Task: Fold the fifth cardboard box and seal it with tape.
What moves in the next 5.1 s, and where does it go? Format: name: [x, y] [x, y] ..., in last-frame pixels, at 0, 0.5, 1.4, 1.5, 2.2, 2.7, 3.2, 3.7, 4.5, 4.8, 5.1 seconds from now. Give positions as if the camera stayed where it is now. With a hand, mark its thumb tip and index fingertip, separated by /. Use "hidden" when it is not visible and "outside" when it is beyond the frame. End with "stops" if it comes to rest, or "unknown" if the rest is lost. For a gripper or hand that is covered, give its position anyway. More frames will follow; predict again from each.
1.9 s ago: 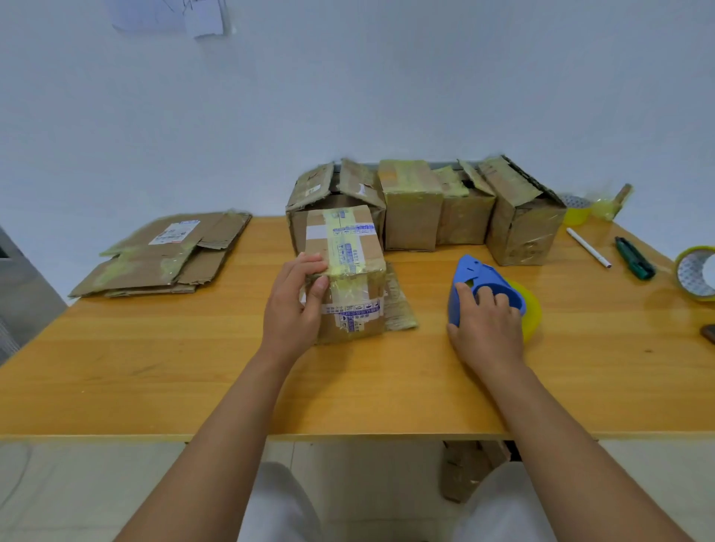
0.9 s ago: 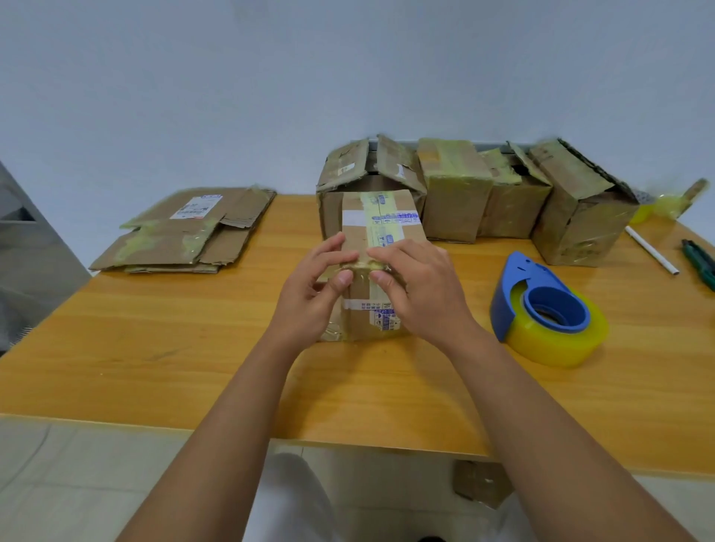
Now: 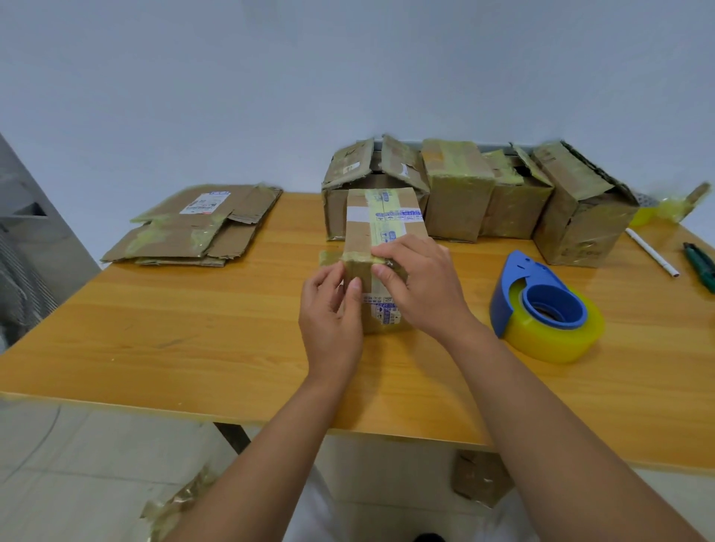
small cardboard box with white printed tape: [380, 259] [379, 258] [392, 260] [389, 258] [384, 256] [335, 228] [287, 273] [266, 261] [271, 234] [273, 225] [289, 200]
left hand: [350, 280]/[343, 261] [351, 281]/[341, 251] [363, 269]/[368, 247] [356, 267]/[363, 245] [358, 268]/[351, 249] [304, 293]/[280, 270] [295, 307]/[253, 264] [260, 294]/[216, 258] [315, 274]/[218, 246] [309, 258]/[221, 227] [322, 231]/[246, 206]
right hand: [378, 264]/[374, 253] [378, 266]/[374, 256] [417, 268]/[412, 237] [420, 265]/[409, 237] [410, 282]/[447, 255] [352, 273]/[367, 247] [308, 300]/[284, 259] [305, 289]/[316, 243] [338, 301]/[335, 244] [348, 297]/[361, 264] [346, 293]/[360, 271]

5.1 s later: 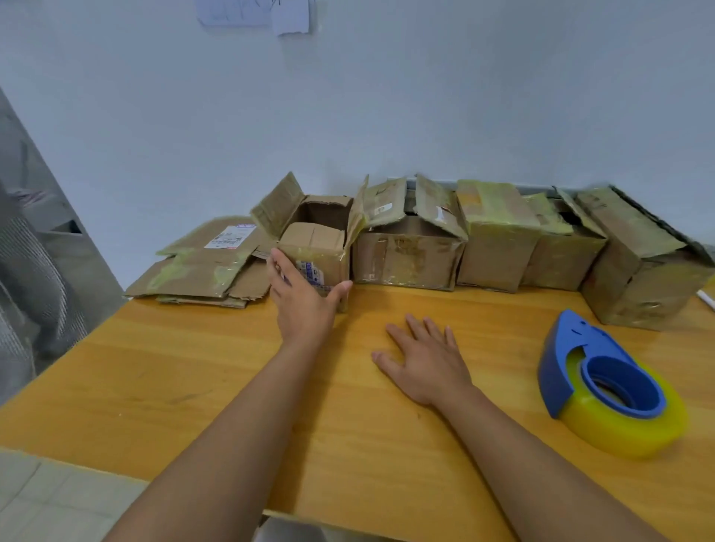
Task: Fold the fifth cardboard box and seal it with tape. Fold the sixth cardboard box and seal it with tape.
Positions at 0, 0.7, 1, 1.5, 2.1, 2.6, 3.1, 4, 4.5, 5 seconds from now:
small cardboard box with white printed tape: [316, 246] [323, 219] stops
larger brown cardboard box with yellowish tape: [203, 259] [203, 259] [203, 259] [203, 259] [207, 256] [190, 253] [168, 305] [361, 291] [375, 274] [409, 295]
left hand: [349, 278]/[271, 249] [350, 264]/[308, 232] [292, 300]/[261, 266] [214, 315]/[199, 283] [213, 288]/[212, 266] [180, 280]/[186, 263] [182, 322]/[189, 304] [309, 252]/[251, 205] [417, 225]/[387, 168] [409, 200]/[384, 159]
right hand: [374, 349]/[388, 321] [372, 348]/[387, 322] [358, 345]/[377, 323] [250, 358]/[265, 332] [249, 356]/[263, 331] [250, 353]/[263, 328] [217, 329]/[223, 273] [441, 263]/[429, 258] [456, 271]/[468, 231] [532, 263]/[553, 232]

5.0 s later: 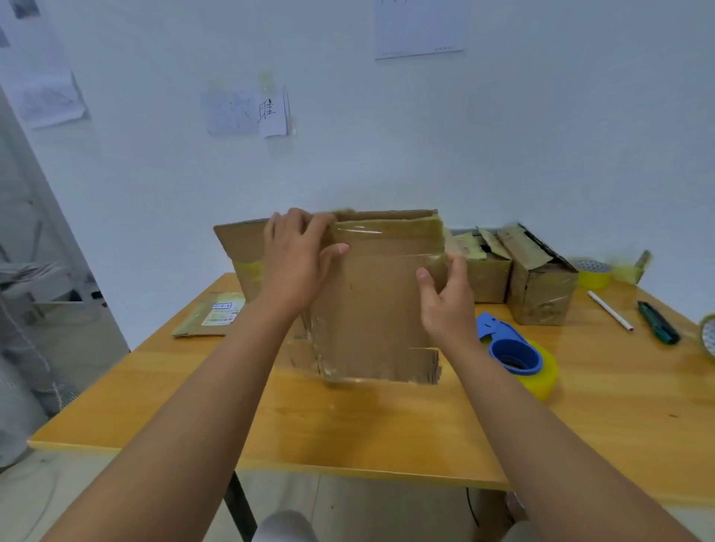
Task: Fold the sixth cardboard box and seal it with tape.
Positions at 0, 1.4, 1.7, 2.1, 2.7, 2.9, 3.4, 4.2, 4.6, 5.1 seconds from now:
larger brown cardboard box with yellowish tape: [352, 296] [368, 320] [369, 324] [367, 326] [356, 331] [355, 332] [357, 333] [364, 340] stops
left hand: [343, 238]/[328, 217] [345, 266]/[317, 253] [341, 281]/[327, 264] [332, 285]/[325, 275] [308, 298]/[291, 272] [305, 301]/[289, 268] [315, 298]/[299, 251] [373, 302]/[360, 282] [385, 325]/[358, 287] [382, 323]/[357, 285]
right hand: [419, 269]/[433, 251] [419, 277]/[443, 258] [412, 282]/[449, 265] [415, 286]/[443, 269] [389, 293]/[412, 276] [377, 295]/[419, 251] [373, 298]/[405, 243] [385, 298]/[387, 282] [438, 302]/[452, 288] [475, 364]/[479, 338]

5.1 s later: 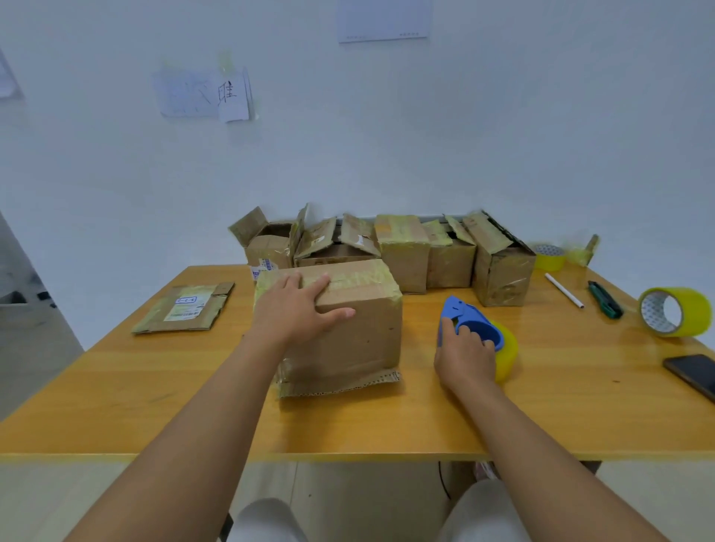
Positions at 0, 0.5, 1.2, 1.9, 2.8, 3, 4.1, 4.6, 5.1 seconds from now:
blue tape dispenser with yellow roll: [478, 333] [391, 228] [335, 244] [331, 248] [334, 246] [328, 249] [327, 253] [329, 256] [331, 257]
left hand: [353, 309]/[327, 273] [353, 310]/[324, 272] [314, 288]/[306, 273] [303, 285]/[297, 266] [286, 252]/[285, 254] [272, 257]/[274, 257] [245, 282]/[239, 294] [257, 290]/[255, 305] [249, 291]/[254, 283]
right hand: [443, 346]/[446, 321] [397, 248]/[399, 213] [341, 234]/[348, 206] [352, 221]/[342, 209] [358, 219]/[344, 209] [348, 220]/[334, 209] [328, 213]/[315, 213] [332, 216]/[319, 214] [334, 216]/[323, 215]

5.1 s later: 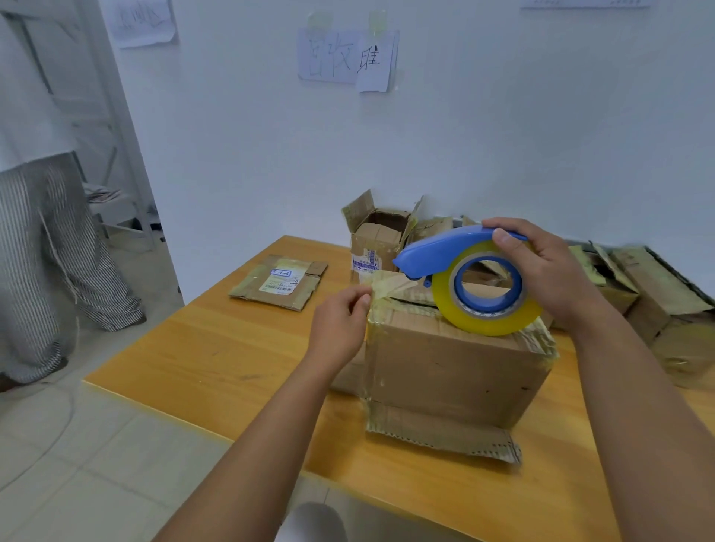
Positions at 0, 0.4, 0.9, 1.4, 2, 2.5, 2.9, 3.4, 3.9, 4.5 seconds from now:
blue tape dispenser with yellow roll: [475, 278] [474, 279] [468, 275] [485, 277] [539, 286] [534, 285] [559, 288] [606, 309] [598, 305] [630, 352]
larger brown cardboard box with yellowish tape: [452, 363] [453, 364] [444, 361] [451, 361] [460, 361] [462, 362] [464, 356] [470, 360] [469, 356] [475, 357]
left hand: [364, 292]/[368, 283] [413, 317]/[382, 271] [395, 294]/[391, 262] [402, 295]/[390, 267] [440, 305]/[416, 278] [481, 338]/[438, 288] [480, 337]/[435, 287] [528, 364]/[480, 283] [524, 364]/[477, 297] [544, 371]/[501, 302]
right hand: [497, 230]/[480, 225] [497, 229]/[480, 223] [501, 230]/[476, 219] [501, 232]/[484, 224] [553, 238]/[538, 228] [539, 237]/[528, 228] [563, 241]/[547, 233] [619, 263]/[610, 250] [613, 264]/[592, 246] [658, 333]/[642, 307]

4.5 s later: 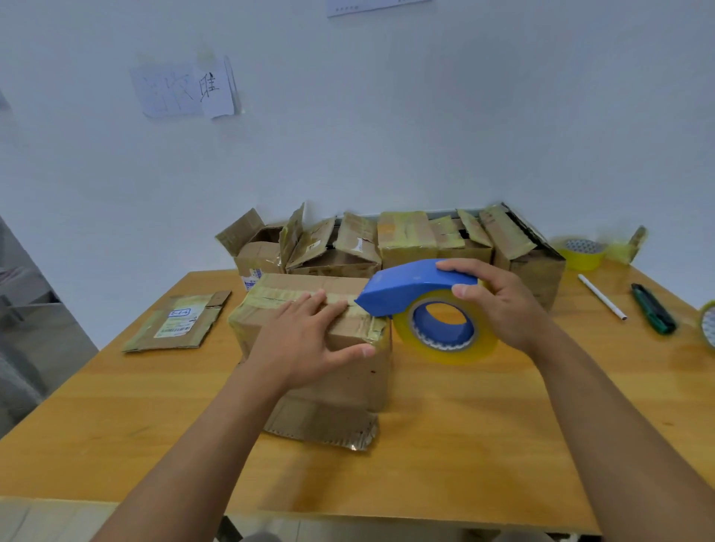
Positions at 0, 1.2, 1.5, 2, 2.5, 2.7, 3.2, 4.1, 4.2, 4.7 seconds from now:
blue tape dispenser with yellow roll: [433, 310] [502, 364] [484, 357] [479, 352] [468, 338] [466, 335] [500, 343] [462, 351] [461, 351] [458, 366]
larger brown cardboard box with yellowish tape: [318, 351] [325, 353] [320, 352] [320, 351] [319, 349] [318, 349] [318, 348] [309, 354] [305, 354] [292, 358]
left hand: [372, 347]/[349, 292] [398, 331]/[374, 298] [393, 314]/[366, 312] [385, 315]/[367, 306] [384, 314]/[369, 303] [385, 313]/[370, 298] [386, 314]/[372, 302] [335, 348]/[337, 311] [328, 350]/[334, 311] [310, 379]/[302, 331]
right hand: [450, 287]/[434, 268] [501, 347]/[496, 329] [467, 329]/[459, 320] [441, 305]/[439, 308] [455, 327]/[455, 310] [453, 346]/[446, 320] [456, 370]/[457, 330] [421, 375]/[427, 336] [416, 380]/[429, 339] [313, 350]/[322, 324]

